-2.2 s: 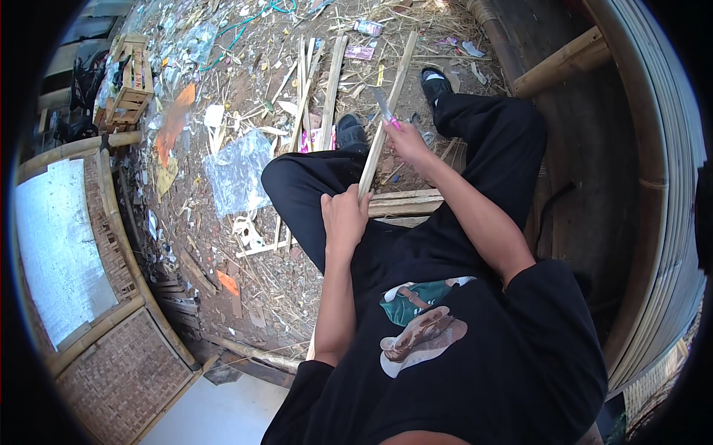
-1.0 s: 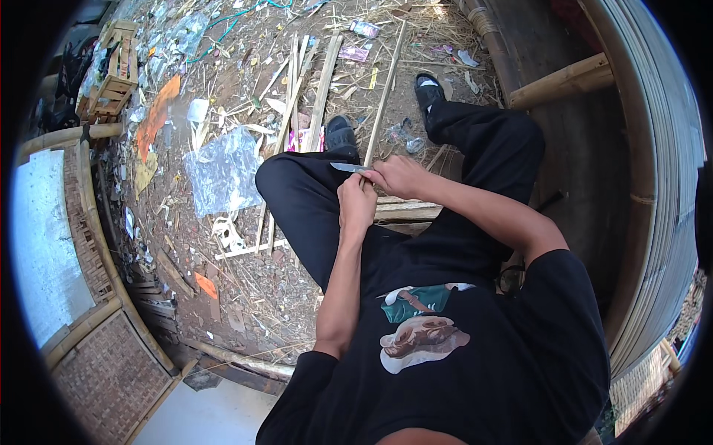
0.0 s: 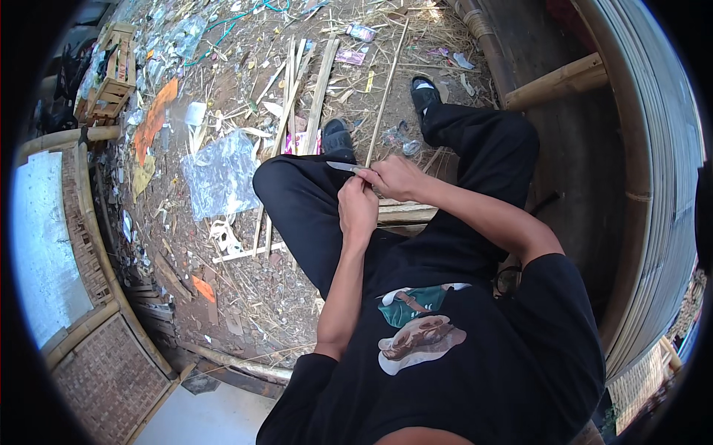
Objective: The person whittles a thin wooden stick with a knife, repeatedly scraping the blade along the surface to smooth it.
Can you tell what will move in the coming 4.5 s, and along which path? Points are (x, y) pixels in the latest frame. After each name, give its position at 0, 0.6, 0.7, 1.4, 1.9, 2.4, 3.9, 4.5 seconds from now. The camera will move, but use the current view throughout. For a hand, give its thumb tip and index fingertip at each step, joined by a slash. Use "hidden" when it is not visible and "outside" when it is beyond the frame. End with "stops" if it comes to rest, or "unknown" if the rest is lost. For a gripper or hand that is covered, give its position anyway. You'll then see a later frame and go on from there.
knife with pink handle: (356, 169) (370, 133) (375, 117) (364, 140) (368, 140) (371, 123) (378, 115) (370, 139)
left hand: (366, 176)/(366, 168) (362, 177)/(361, 167) (362, 178)/(359, 163) (366, 175)/(362, 162) (366, 175)/(361, 162) (364, 180)/(361, 165) (369, 188)/(365, 175) (369, 190)/(365, 177)
right hand: (361, 166)/(381, 177) (367, 136)/(387, 151) (370, 127)/(388, 145) (366, 135)/(387, 151) (361, 159)/(384, 170) (369, 128)/(392, 147) (377, 117)/(403, 132) (378, 123)/(403, 139)

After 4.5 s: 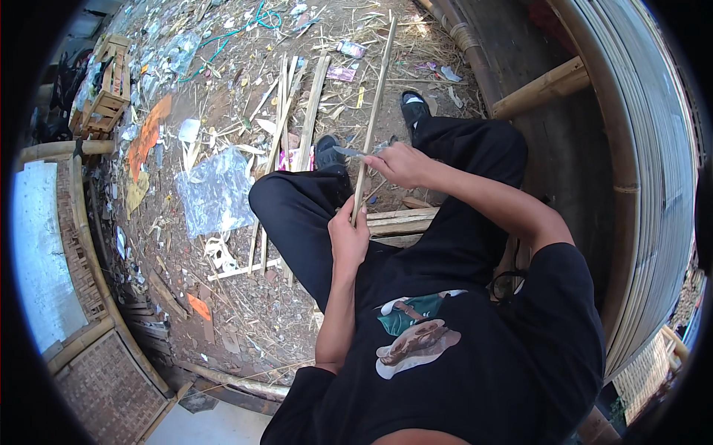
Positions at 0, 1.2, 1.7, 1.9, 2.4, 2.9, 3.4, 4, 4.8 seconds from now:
long thin bamboo stick: (362, 169) (362, 170) (361, 178) (361, 178) (360, 176) (359, 173) (365, 177) (355, 181) (364, 187)
knife with pink handle: (363, 155) (368, 133) (366, 164) (367, 154) (358, 196) (356, 195) (357, 200) (367, 159) (376, 171)
left hand: (364, 204)/(359, 192) (360, 204)/(357, 190) (361, 204)/(360, 193) (363, 201)/(360, 193) (358, 202)/(358, 196) (356, 204)/(358, 200) (362, 205)/(360, 198) (357, 201)/(356, 201) (368, 199)/(376, 192)
right hand: (370, 139)/(395, 153) (367, 145)/(393, 160) (368, 164)/(393, 182) (367, 165)/(393, 183) (357, 196)/(384, 200) (355, 196)/(382, 199) (361, 198)/(382, 204) (366, 165)/(388, 177) (375, 175)/(383, 178)

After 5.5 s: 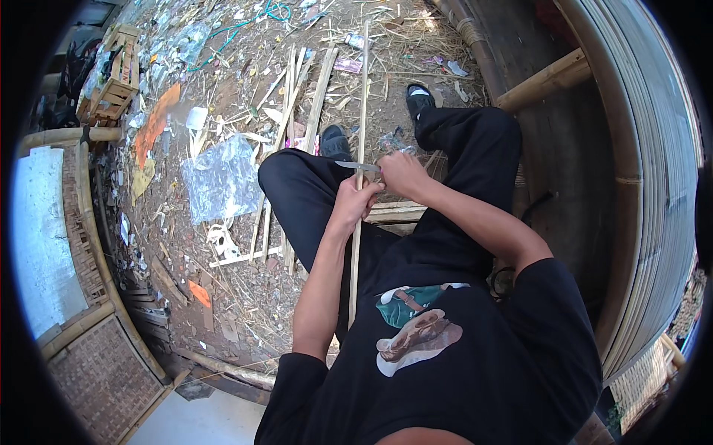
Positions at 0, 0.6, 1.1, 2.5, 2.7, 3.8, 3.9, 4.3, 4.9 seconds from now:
long thin bamboo stick: (361, 156) (372, 172) (367, 169) (372, 167) (365, 170) (368, 169) (369, 170) (367, 174) (370, 168)
knife with pink handle: (369, 168) (374, 159) (371, 184) (386, 126) (370, 164) (368, 187) (369, 187) (382, 135) (368, 182)
left hand: (378, 179)/(369, 187) (376, 186)/(372, 189) (373, 182)/(373, 184) (380, 181)/(382, 187) (376, 178)/(376, 186) (383, 197)/(375, 188) (383, 198)/(375, 187) (381, 201)/(373, 192) (379, 189)/(373, 194)
right hand: (386, 172)/(388, 170) (392, 169)/(394, 165) (388, 189)/(390, 184) (380, 124)/(393, 137) (378, 159)/(390, 163) (374, 186)/(384, 187) (372, 187)/(385, 186) (380, 143)/(395, 149) (370, 185)/(388, 186)

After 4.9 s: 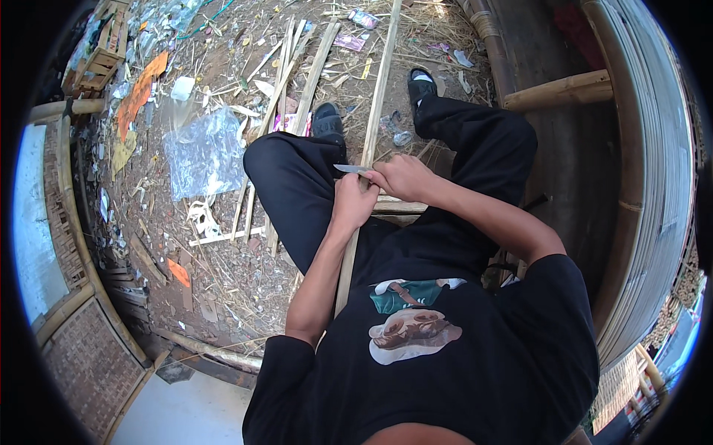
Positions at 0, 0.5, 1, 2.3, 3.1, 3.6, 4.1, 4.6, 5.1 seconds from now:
long thin bamboo stick: (368, 156) (364, 159) (366, 158) (363, 164) (360, 164) (359, 160) (353, 164) (368, 162) (356, 153)
knife with pink handle: (364, 170) (372, 146) (364, 173) (367, 151) (383, 108) (363, 170) (361, 138) (371, 152) (355, 166)
left hand: (376, 179)/(368, 183) (375, 180)/(372, 173) (370, 178)/(369, 173) (370, 178)/(367, 168) (368, 180)/(366, 165) (365, 176)/(363, 174) (363, 179)/(362, 169) (370, 176)/(368, 164) (359, 179)/(358, 167)
right hand: (367, 174)/(384, 176) (381, 140)/(388, 150) (365, 175)/(382, 175) (373, 154)/(382, 161) (383, 117)/(389, 129) (363, 173)/(380, 172) (368, 133)/(384, 134) (376, 152)/(396, 159) (364, 147)/(384, 148)

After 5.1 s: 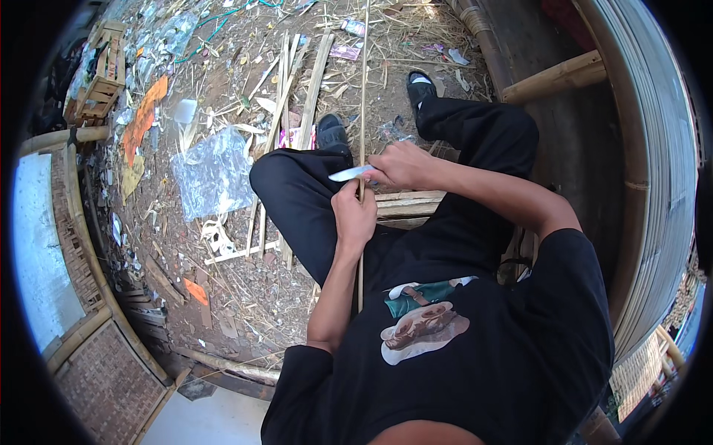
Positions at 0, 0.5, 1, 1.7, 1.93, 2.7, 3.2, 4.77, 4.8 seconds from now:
long thin bamboo stick: (362, 159) (368, 158) (362, 164) (366, 170) (367, 177) (371, 175) (373, 179) (369, 177) (371, 169)
knife with pink handle: (362, 171) (381, 108) (364, 195) (376, 138) (372, 168) (368, 194) (378, 144) (371, 156) (367, 180)
left hand: (367, 185)/(365, 173) (375, 187)/(372, 174) (368, 203)/(368, 195) (371, 206)/(363, 184) (374, 207)/(368, 185) (375, 205)/(373, 198) (376, 204)/(371, 184) stops
right hand: (369, 152)/(390, 151) (386, 107)/(401, 123) (370, 187)/(390, 205) (380, 143)/(395, 163) (380, 160)/(398, 178) (370, 185)/(393, 201) (377, 151)/(395, 169) (372, 163)/(391, 179) (371, 170)/(391, 185)

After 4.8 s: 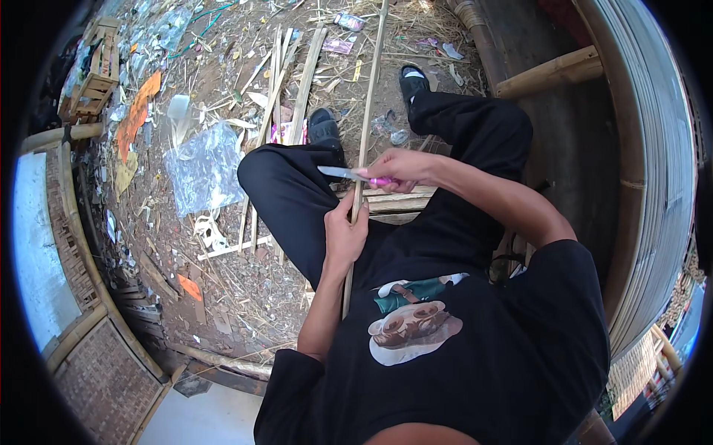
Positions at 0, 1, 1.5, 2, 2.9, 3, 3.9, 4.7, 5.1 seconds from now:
long thin bamboo stick: (362, 164) (360, 169) (361, 180) (362, 169) (364, 162) (365, 167) (366, 171) (366, 168) (360, 172)
knife with pink handle: (358, 175) (367, 123) (372, 169) (369, 196) (367, 175) (365, 184) (376, 153) (375, 128) (367, 154)
left hand: (364, 200)/(360, 183) (364, 199)/(359, 180) (374, 196)/(371, 188) (376, 202)/(368, 196) (371, 202)/(365, 191) (371, 204)/(365, 192) (372, 206)/(365, 194) stops
right hand: (361, 164)/(382, 180) (371, 116)/(385, 135) (378, 169)/(386, 186) (376, 207)/(395, 205) (373, 182)/(393, 177) (372, 186)/(393, 183) (380, 166)/(400, 171) (378, 150)/(400, 160) (373, 158)/(390, 165)

